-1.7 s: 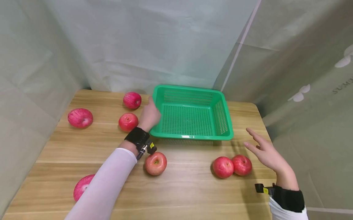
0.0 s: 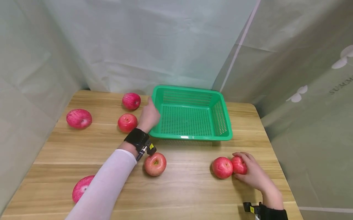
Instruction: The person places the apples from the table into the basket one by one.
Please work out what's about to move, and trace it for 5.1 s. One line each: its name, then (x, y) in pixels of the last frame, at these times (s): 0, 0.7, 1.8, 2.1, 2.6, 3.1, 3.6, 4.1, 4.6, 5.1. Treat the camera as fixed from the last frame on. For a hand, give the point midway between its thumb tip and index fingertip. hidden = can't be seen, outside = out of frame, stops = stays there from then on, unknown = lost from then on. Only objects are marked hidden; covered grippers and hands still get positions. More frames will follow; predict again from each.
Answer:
red apple: (240, 165) (240, 164) (239, 163) (239, 164) (239, 165) (243, 159) (244, 146) (242, 129) (233, 123) hidden
right hand: (228, 166) (229, 164) (229, 164) (229, 164) (228, 165) (233, 160) (236, 146) (232, 127) (224, 122) unknown

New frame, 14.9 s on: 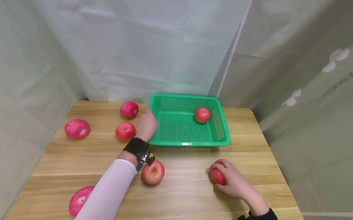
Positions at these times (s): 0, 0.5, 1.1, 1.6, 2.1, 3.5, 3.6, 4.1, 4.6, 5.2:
red apple: (220, 174) (220, 174) (220, 174) (219, 174) (220, 173) (220, 173) (220, 173) (221, 168) (219, 162) (215, 146)
right hand: (207, 178) (207, 179) (206, 178) (205, 177) (205, 175) (206, 174) (206, 174) (209, 168) (206, 162) (202, 144)

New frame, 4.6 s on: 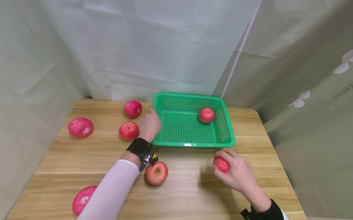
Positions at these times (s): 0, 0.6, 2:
red apple: (222, 164) (219, 147) hidden
right hand: (209, 163) (205, 145) unknown

